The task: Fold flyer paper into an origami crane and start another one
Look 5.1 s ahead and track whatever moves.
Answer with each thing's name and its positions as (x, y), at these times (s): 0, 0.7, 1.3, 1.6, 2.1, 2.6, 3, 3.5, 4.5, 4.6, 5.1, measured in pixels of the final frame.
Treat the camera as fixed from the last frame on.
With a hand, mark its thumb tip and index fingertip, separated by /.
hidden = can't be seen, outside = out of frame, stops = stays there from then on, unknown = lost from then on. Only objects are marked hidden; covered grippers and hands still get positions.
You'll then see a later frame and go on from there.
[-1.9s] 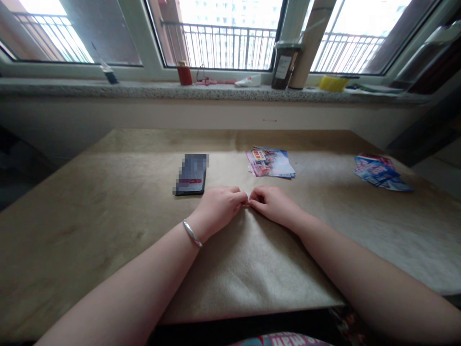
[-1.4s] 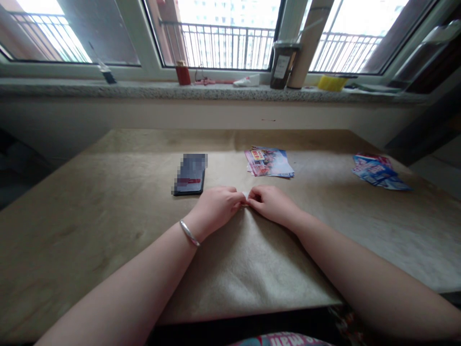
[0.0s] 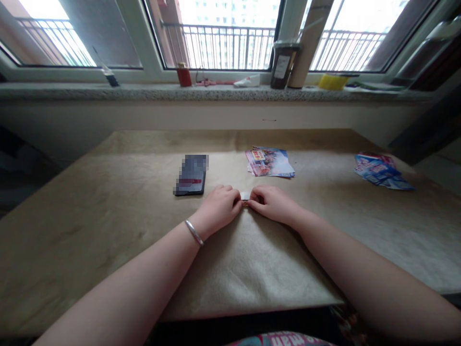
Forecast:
left hand: (242, 202)/(237, 204) (242, 200)/(236, 203) (239, 203)/(240, 204) (238, 206)/(242, 207) (239, 204)/(240, 206) (239, 208)/(243, 207) (238, 209)/(238, 212) (239, 214)/(238, 213) (239, 220)/(237, 221) (237, 221)/(237, 221) (240, 220)/(239, 216)
right hand: (249, 202)/(255, 206) (248, 200)/(252, 204) (247, 201)/(251, 202) (248, 201)/(252, 202) (251, 203)/(248, 207) (252, 204)/(249, 209) (254, 204)/(251, 208) (257, 207)/(252, 210) (262, 214)/(257, 215) (263, 213)/(258, 214) (262, 210)/(257, 211)

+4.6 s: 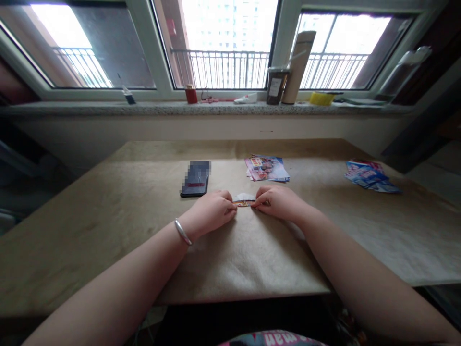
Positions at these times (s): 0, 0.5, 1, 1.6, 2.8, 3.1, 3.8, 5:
left hand: (235, 212)/(235, 214) (238, 211)/(237, 209) (238, 209)/(245, 203) (238, 206)/(242, 204) (239, 204)/(237, 202) (239, 205)/(243, 199) (235, 199)/(240, 200) (237, 203)/(236, 205)
right hand: (257, 206)/(253, 208) (257, 204)/(252, 206) (257, 203)/(252, 206) (257, 201)/(253, 204) (249, 206)/(242, 207) (252, 206)/(242, 202) (250, 206)/(244, 203) (244, 204)/(246, 206)

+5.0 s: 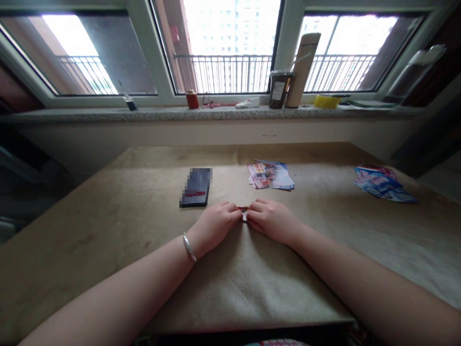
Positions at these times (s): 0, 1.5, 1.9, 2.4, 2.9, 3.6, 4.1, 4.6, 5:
right hand: (247, 220)/(249, 222) (250, 214)/(250, 213) (251, 216)/(247, 218) (252, 217)/(250, 220) (253, 217)/(253, 222) (257, 219)/(253, 223) (259, 218)/(254, 221) (253, 220)/(255, 220) (249, 216)/(248, 217)

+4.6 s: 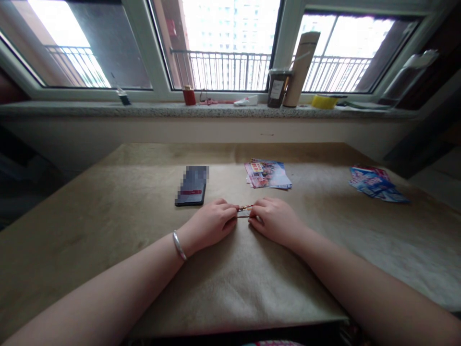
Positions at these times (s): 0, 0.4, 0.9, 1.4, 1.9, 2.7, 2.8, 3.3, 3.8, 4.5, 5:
folded flyer origami piece: (244, 211) (242, 213) (242, 214) (242, 216) (244, 218) (244, 216) (244, 217) stops
left hand: (236, 220)/(237, 223) (237, 220)/(238, 220) (235, 218)/(239, 218) (234, 215)/(238, 216) (236, 219)/(241, 217) (235, 218)/(242, 213) (235, 218)/(242, 212) (238, 220)/(237, 218) (237, 222)/(237, 220) (238, 220)/(234, 222) (236, 217)/(230, 224)
right hand: (251, 220)/(252, 219) (247, 215)/(245, 216) (248, 216)/(247, 218) (248, 213)/(244, 214) (247, 211)/(246, 214) (250, 215)/(249, 213) (250, 215)/(249, 214) (246, 218)/(245, 216) (245, 221)/(244, 222) (244, 218)/(246, 219) (248, 217)/(249, 220)

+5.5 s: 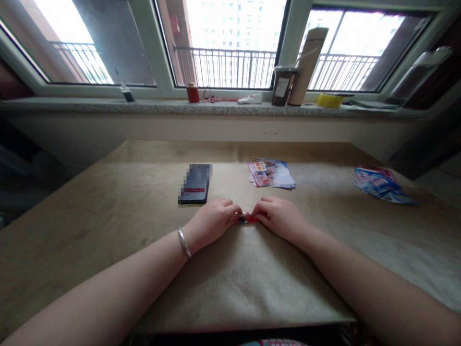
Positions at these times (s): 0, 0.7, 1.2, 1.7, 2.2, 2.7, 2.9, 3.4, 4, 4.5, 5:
left hand: (238, 216)/(238, 219) (239, 217)/(244, 220) (243, 221)/(247, 220) (242, 219)/(247, 220) (243, 222)/(248, 222) (242, 222)/(247, 222) (242, 222)/(247, 221) (244, 219)/(249, 217) (244, 221)/(248, 218) (244, 224)/(247, 222) (243, 226)/(250, 220)

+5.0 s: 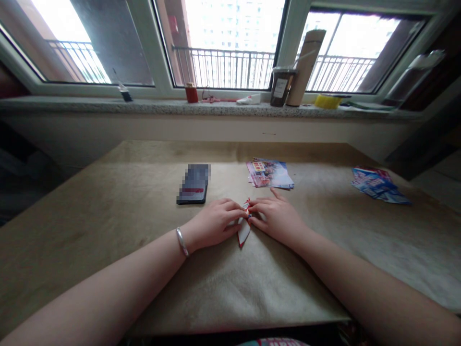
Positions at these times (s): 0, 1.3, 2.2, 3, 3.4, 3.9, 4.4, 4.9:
left hand: (242, 227)/(249, 220) (238, 219)/(244, 217) (240, 220)/(241, 219) (242, 221)/(240, 221) (239, 217)/(237, 218) (241, 216)/(238, 219) (238, 215)/(237, 217) (238, 214)/(238, 216)

